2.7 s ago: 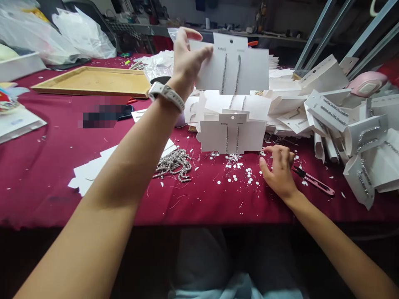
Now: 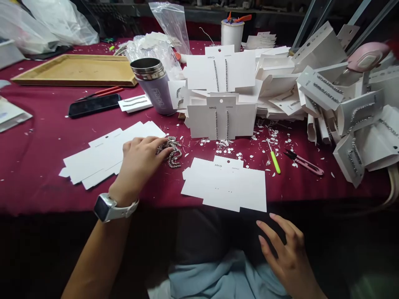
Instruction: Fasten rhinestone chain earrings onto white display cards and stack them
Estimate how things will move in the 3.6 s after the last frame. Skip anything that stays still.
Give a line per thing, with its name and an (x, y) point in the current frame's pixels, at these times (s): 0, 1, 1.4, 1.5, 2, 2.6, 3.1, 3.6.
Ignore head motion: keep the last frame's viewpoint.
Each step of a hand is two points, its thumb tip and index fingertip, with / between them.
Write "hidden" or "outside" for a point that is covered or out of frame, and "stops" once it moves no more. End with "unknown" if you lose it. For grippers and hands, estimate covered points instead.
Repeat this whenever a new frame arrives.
white die-cut display card: (226, 184) (226, 184) (226, 184) (226, 184) (226, 184) (226, 184) (222, 183) (220, 176)
rhinestone chain earring: hidden (158, 143) (236, 202) (240, 201) (254, 148) (213, 142) (230, 139) (228, 147)
left hand: (173, 148)/(172, 140) (154, 139)/(157, 135) (224, 194)/(228, 191) (229, 198)/(233, 195) (232, 152)/(232, 152) (213, 137)/(213, 137) (216, 171)/(213, 154) (214, 157)/(213, 157)
right hand: (264, 236)/(258, 224) (283, 254)/(270, 254) (248, 223)/(253, 207) (242, 211)/(243, 202) (257, 148)/(257, 147) (215, 150)/(215, 152) (232, 135)/(229, 132) (230, 137)/(229, 134)

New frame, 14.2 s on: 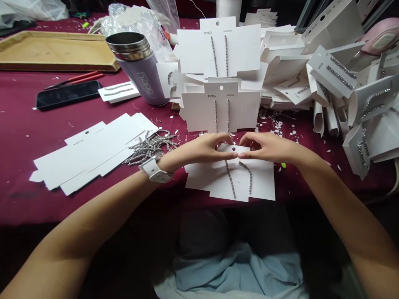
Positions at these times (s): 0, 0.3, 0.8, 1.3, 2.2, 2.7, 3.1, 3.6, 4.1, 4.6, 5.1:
white die-cut display card: (231, 174) (229, 180) (228, 182) (227, 182) (226, 183) (227, 182) (233, 179) (240, 175) (245, 180) (250, 182) (251, 183)
rhinestone chain earring: (231, 179) (229, 187) (231, 189) (231, 189) (232, 188) (232, 188) (238, 185) (246, 180) (256, 172) (255, 181) (253, 186)
rhinestone chain earring: (250, 177) (248, 184) (244, 185) (240, 181) (238, 189) (238, 188) (241, 174) (253, 170) (260, 170) (265, 171) (266, 177)
left hand: (241, 158)/(234, 149) (246, 168)/(234, 150) (242, 170)/(232, 153) (243, 170)/(230, 156) (241, 167)/(224, 157) (241, 168)/(223, 156) unknown
right hand: (239, 156)/(241, 149) (255, 173)/(256, 170) (240, 203)/(243, 183) (239, 206)/(238, 186) (241, 197)/(235, 185) (244, 197)/(237, 184) (247, 201)/(241, 183) (271, 186)/(259, 182) (277, 183)/(267, 180) (280, 178)/(271, 177) (284, 189)/(274, 188)

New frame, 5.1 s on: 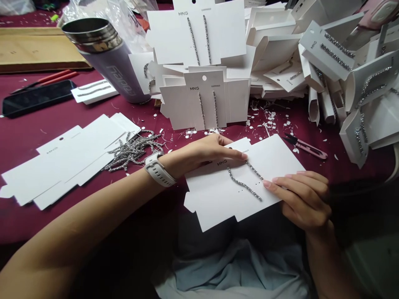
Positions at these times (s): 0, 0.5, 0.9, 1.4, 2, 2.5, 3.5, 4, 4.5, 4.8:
white die-cut display card: (242, 182) (239, 181) (235, 183) (235, 186) (233, 186) (236, 186) (238, 172) (240, 156) (231, 157) (230, 157)
rhinestone chain earring: (244, 185) (241, 185) (239, 187) (241, 190) (241, 188) (241, 190) (241, 178) (241, 165) hidden hidden
rhinestone chain earring: (257, 174) (257, 181) (257, 189) (260, 195) (261, 196) (257, 189) (254, 176) (254, 165) hidden hidden
left hand: (251, 160)/(235, 162) (247, 163)/(224, 160) (246, 165)/(223, 162) (247, 169)/(224, 165) (247, 167)/(229, 165) (249, 168)/(231, 169) (240, 146)/(231, 147) (236, 152)/(231, 138) (228, 167)/(229, 166) (227, 184)/(230, 169)
right hand: (277, 186)/(266, 186) (279, 210)/(263, 210) (252, 214)/(250, 182) (256, 190)/(248, 185) (259, 183)/(248, 182) (280, 178)/(268, 157) (243, 157)/(235, 142) (245, 146)/(248, 138) (244, 166)/(241, 167) (246, 168)/(241, 169)

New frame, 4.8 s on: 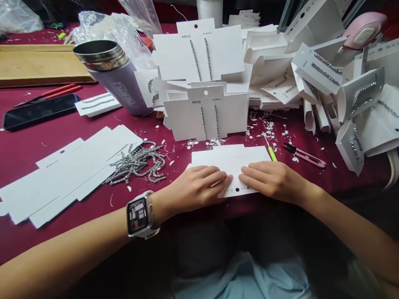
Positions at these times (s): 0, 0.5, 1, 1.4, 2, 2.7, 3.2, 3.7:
white die-cut display card: (232, 168) (229, 166) (220, 168) (223, 169) (218, 166) (224, 164) stops
left hand: (229, 195)/(232, 180) (225, 195)/(233, 184) (223, 196)/(231, 185) (221, 196)/(230, 184) (218, 197)/(232, 186) (218, 199)/(232, 190) (219, 200)/(231, 189) (226, 214)/(229, 188)
right hand: (248, 178)/(242, 179) (251, 182)/(242, 179) (234, 166)/(231, 167) (212, 140)/(214, 142) (227, 161)/(222, 156) (236, 177)/(229, 183) (234, 176)/(231, 184) (229, 178)/(229, 184)

